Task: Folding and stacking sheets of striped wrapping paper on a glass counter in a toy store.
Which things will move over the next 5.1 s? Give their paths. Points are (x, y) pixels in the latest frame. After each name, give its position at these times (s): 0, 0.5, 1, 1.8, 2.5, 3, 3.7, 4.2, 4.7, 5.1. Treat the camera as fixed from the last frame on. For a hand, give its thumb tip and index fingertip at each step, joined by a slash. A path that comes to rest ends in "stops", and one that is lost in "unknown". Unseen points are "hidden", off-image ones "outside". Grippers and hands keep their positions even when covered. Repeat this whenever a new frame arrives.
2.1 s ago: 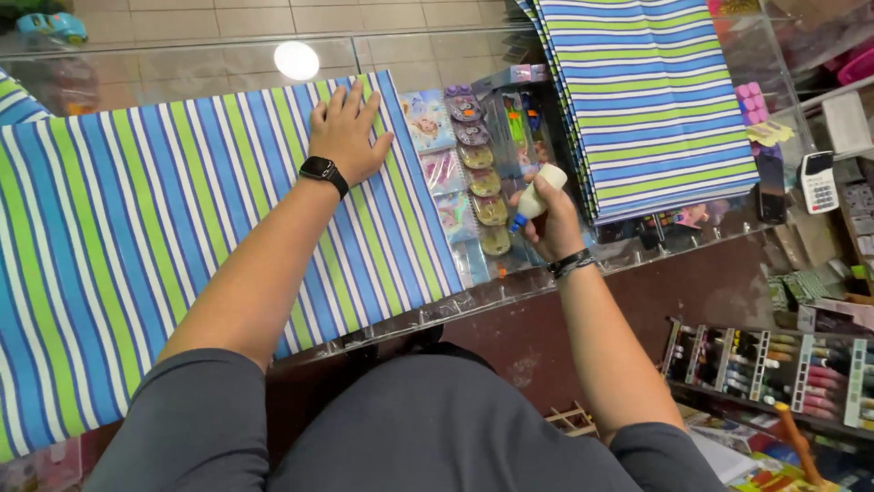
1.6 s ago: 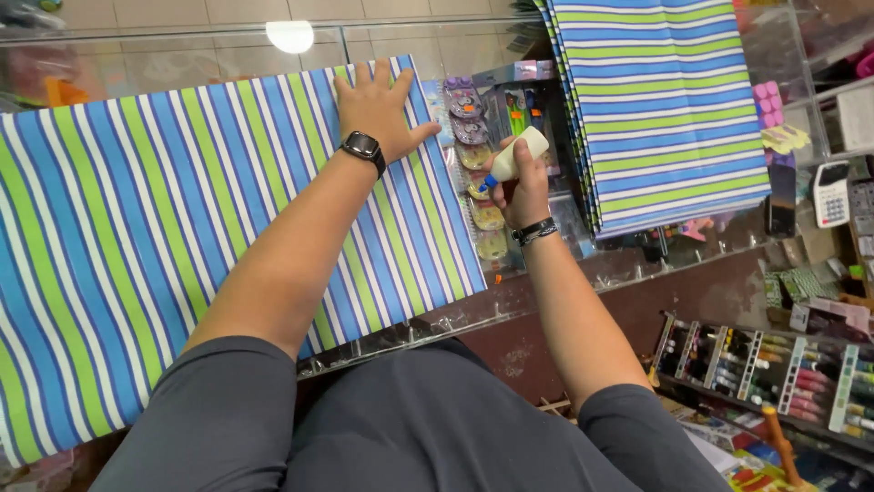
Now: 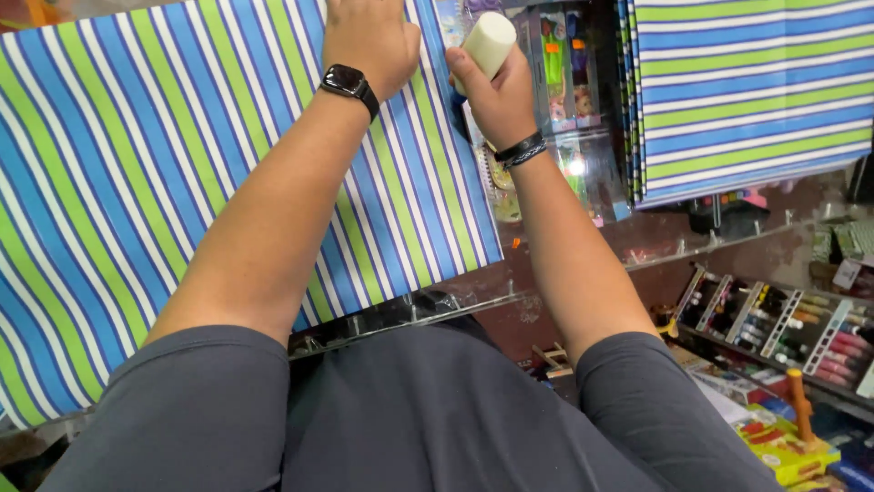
white glue bottle with blue cap: (482, 52) (519, 174) (577, 204) (599, 153) stops
striped wrapping paper sheet: hidden hidden (232, 189) (296, 344) (376, 309) (393, 295) (386, 309) (391, 249) (373, 240) (393, 239)
right hand: (451, 55)/(463, 53) (486, 176)/(492, 177) (560, 197)/(571, 192) (477, 349)/(481, 349) (503, 294)/(527, 301) (518, 267)/(518, 255) (530, 223)/(542, 226) (517, 208)/(530, 156) (458, 212)/(470, 135) (363, 238)/(347, 182)

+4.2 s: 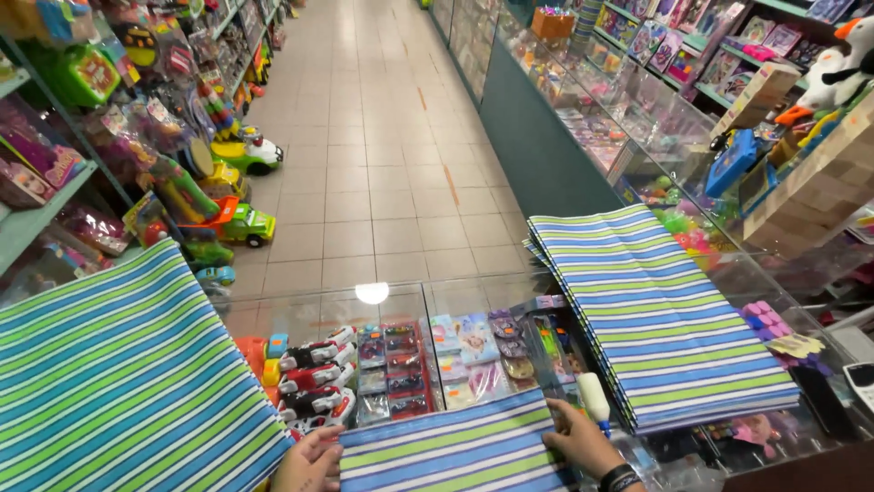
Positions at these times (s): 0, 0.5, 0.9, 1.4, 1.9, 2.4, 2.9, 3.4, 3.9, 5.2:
striped wrapping paper sheet: (453, 458) (439, 457) (452, 463) (454, 475) (454, 471) (457, 471) (454, 476) (455, 481) (459, 483) (450, 491)
left hand: (339, 451)/(345, 433) (338, 452)/(345, 438) (336, 458)/(347, 445) (334, 468)/(348, 458) (334, 471)/(348, 464) (395, 470)/(393, 428) (406, 457)/(423, 429) (407, 452)/(421, 427) (411, 455)/(425, 431) (424, 460)/(436, 433)
right hand: (543, 440)/(545, 403) (499, 442)/(500, 384) (431, 460)/(424, 413) (429, 472)/(411, 423) (430, 462)/(423, 420) (429, 461)/(424, 427) (432, 456)/(434, 421) (502, 429)/(514, 387) (511, 433)/(499, 393) (450, 471)/(447, 424)

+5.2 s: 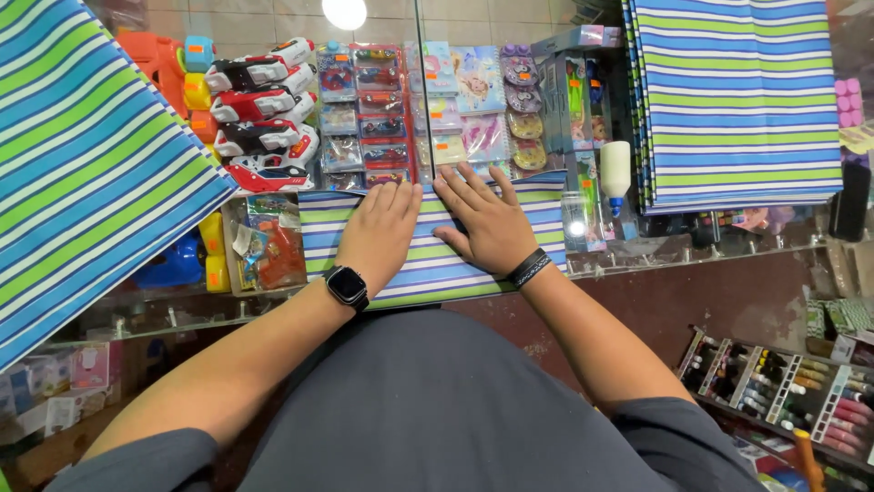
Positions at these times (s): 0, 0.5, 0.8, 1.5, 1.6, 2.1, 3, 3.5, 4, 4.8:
striped wrapping paper sheet: (432, 249) (436, 244) (435, 247) (434, 242) (432, 246) (442, 240) (431, 245) (434, 248) (412, 246) (400, 247)
left hand: (404, 215)/(420, 188) (429, 214)/(415, 195) (434, 214)/(412, 207) (434, 217)/(418, 193) (434, 217)/(418, 194) (431, 217)/(415, 194) (431, 220)/(421, 190) (394, 223)/(382, 190) (345, 230)/(345, 196) (324, 223)/(321, 189)
right hand: (433, 230)/(436, 180) (479, 217)/(496, 174) (531, 186)/(539, 153) (468, 213)/(467, 171) (460, 210)/(472, 174) (517, 196)/(542, 171) (488, 214)/(471, 176) (436, 226)/(445, 178) (442, 230)/(428, 188) (409, 236)/(373, 199)

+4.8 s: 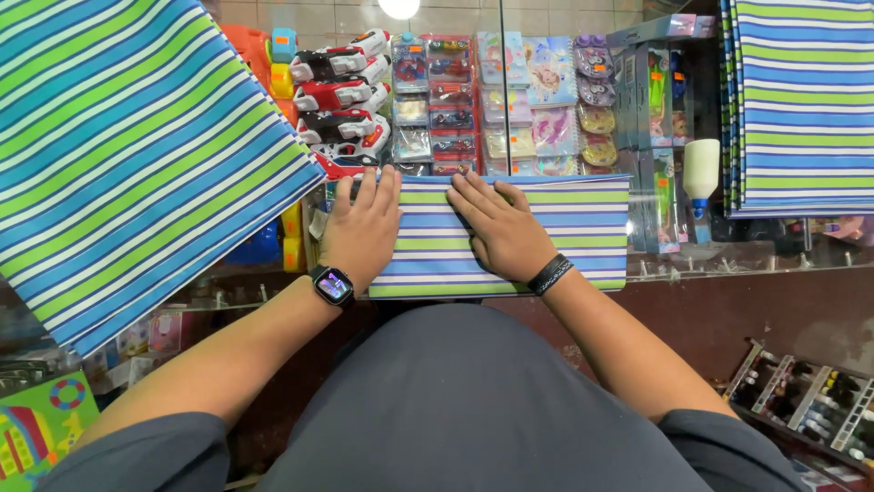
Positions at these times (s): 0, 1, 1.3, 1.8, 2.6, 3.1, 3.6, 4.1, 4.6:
striped wrapping paper sheet: (471, 239) (485, 236) (484, 239) (485, 240) (497, 239) stops
left hand: (399, 211)/(397, 179) (416, 210)/(430, 181) (416, 211)/(438, 179) (413, 211)/(438, 179) (497, 193)/(515, 183) (494, 197)/(514, 183) (494, 196)/(511, 183) (516, 188)/(512, 185) (513, 187)/(512, 189)
right hand: (480, 229)/(448, 190) (432, 225)/(452, 175) (432, 224)/(448, 176) (445, 222)/(475, 172) (547, 193)/(547, 173) (563, 196)/(559, 178) (589, 196)/(595, 174) (586, 203)/(580, 166) (577, 202)/(562, 173)

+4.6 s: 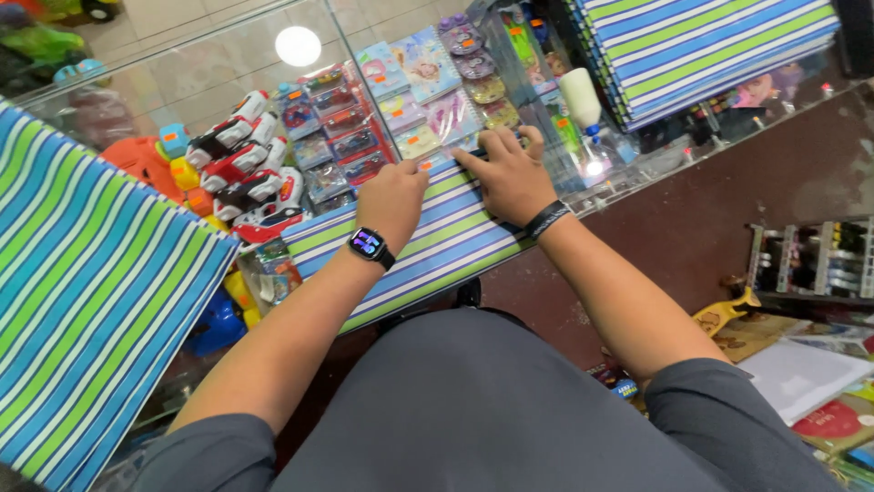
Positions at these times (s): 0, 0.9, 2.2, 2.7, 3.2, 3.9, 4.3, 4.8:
striped wrapping paper sheet: (426, 232) (433, 226) (413, 267) (417, 201) outside (382, 113) (398, 155) (391, 161)
left hand: (421, 183)/(421, 185) (416, 194)/(421, 183) (301, 289)/(295, 274) (249, 212)/(242, 224) outside (343, 278)/(336, 253) (450, 290)/(435, 249) (360, 336)/(331, 315)
right hand: (487, 172)/(459, 152) (507, 161)/(514, 140) (502, 174)/(511, 181) (533, 40)/(538, 61) outside (548, 196)/(532, 174) (488, 275)/(471, 229) (522, 256)/(541, 199)

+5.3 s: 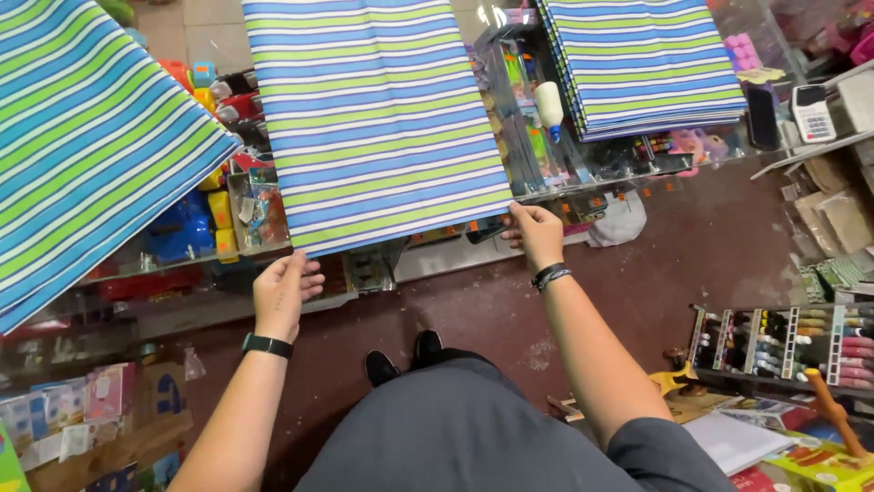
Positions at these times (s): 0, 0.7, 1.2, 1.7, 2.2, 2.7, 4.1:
striped wrapping paper sheet: (376, 109) (494, 69) (630, 8) (629, 28) (634, 25) (625, 31) (629, 11)
striped wrapping paper sheet: (75, 150) (75, 150) hidden hidden hidden hidden (55, 152)
left hand: (301, 253)/(309, 259) (473, 223)/(470, 230) (604, 98)/(597, 108) (595, 110)/(584, 123) (679, 125)/(690, 84) (656, 151)/(629, 106) (232, 125)/(192, 147)
right hand: (511, 204)/(513, 210) (670, 91)/(669, 95) (759, 79)/(756, 83) (751, 95)/(748, 100) (706, 84)/(730, 59) (699, 102)/(737, 82) (537, 104)/(559, 107)

